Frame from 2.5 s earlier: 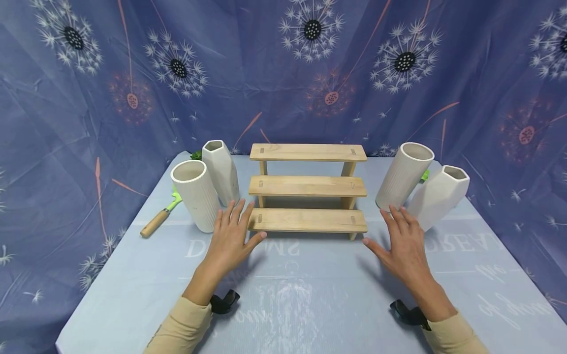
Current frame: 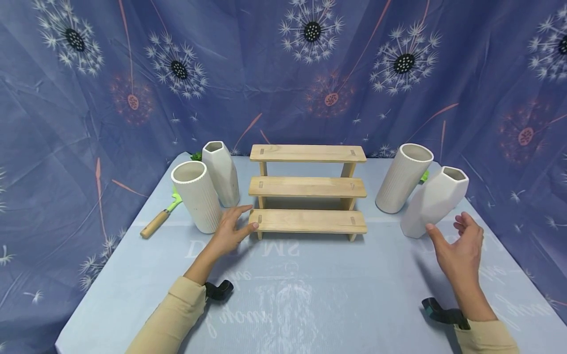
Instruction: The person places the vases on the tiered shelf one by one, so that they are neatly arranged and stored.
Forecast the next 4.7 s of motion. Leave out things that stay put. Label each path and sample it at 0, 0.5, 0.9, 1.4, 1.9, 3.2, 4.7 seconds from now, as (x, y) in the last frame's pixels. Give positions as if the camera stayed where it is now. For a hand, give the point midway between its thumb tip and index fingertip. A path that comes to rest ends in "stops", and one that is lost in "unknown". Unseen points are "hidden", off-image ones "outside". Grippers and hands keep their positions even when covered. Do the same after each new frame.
white faceted vase: (437, 201) (437, 201) (437, 201) (437, 201) (437, 201) (432, 202) (382, 185)
right hand: (453, 221) (444, 214) (442, 212) (437, 211) (433, 212) (429, 214) (378, 197)

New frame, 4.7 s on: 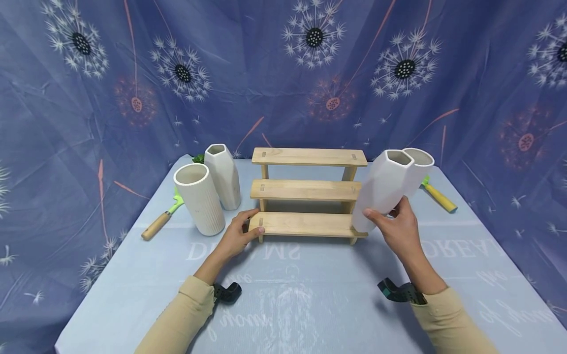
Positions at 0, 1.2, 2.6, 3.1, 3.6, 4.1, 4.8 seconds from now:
white faceted vase: (383, 189) (353, 189) hidden (345, 191) stops
right hand: (379, 200) (351, 201) unknown

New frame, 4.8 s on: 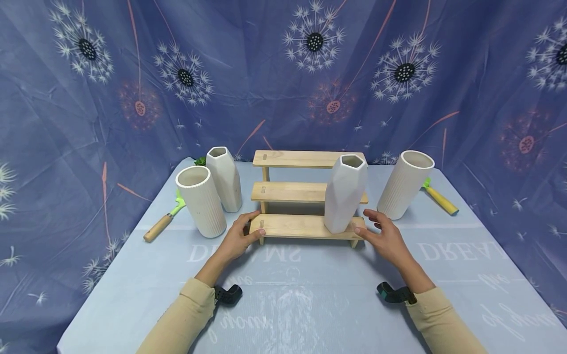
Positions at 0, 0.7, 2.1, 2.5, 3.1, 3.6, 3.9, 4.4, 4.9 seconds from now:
left hand: (261, 223) (261, 223) (260, 223) (259, 223) (245, 226) (220, 227) (210, 227) (198, 226) (197, 217)

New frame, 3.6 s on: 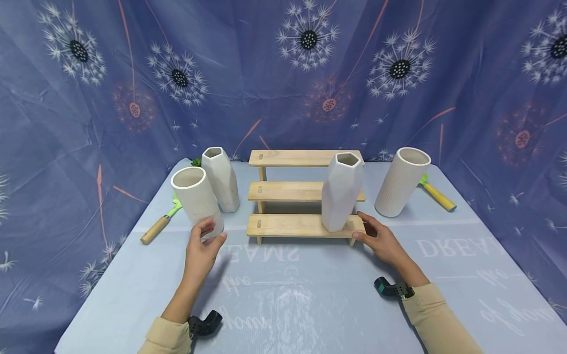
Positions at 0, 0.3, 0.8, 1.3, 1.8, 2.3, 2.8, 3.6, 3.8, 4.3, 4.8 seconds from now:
left hand: (217, 227) (207, 228) (194, 227) (193, 219) (193, 214) (198, 212) (200, 211) (200, 210) (200, 211) (199, 213) (203, 214)

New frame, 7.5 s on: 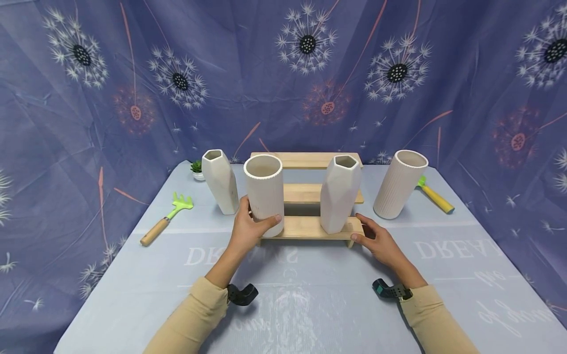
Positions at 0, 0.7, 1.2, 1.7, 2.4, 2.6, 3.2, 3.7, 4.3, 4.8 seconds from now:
white ribbed cylindrical vase: (266, 195) (274, 195) (277, 196) stops
left hand: (268, 206) (275, 205) (278, 205) (280, 205) (279, 205) (277, 205) (273, 207) (267, 208) (245, 206) (232, 203)

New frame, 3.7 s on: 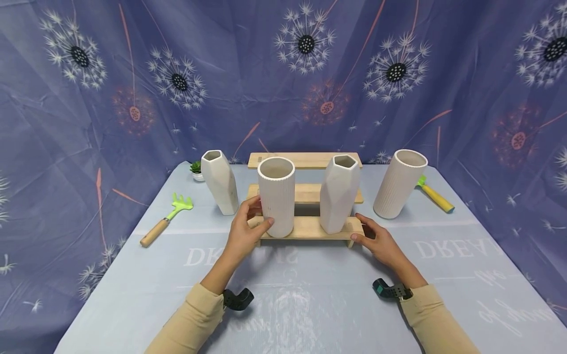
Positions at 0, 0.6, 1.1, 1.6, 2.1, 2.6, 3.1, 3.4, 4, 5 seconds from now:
left hand: (266, 208) (245, 207) (231, 203) (218, 200) (213, 193) (216, 190) stops

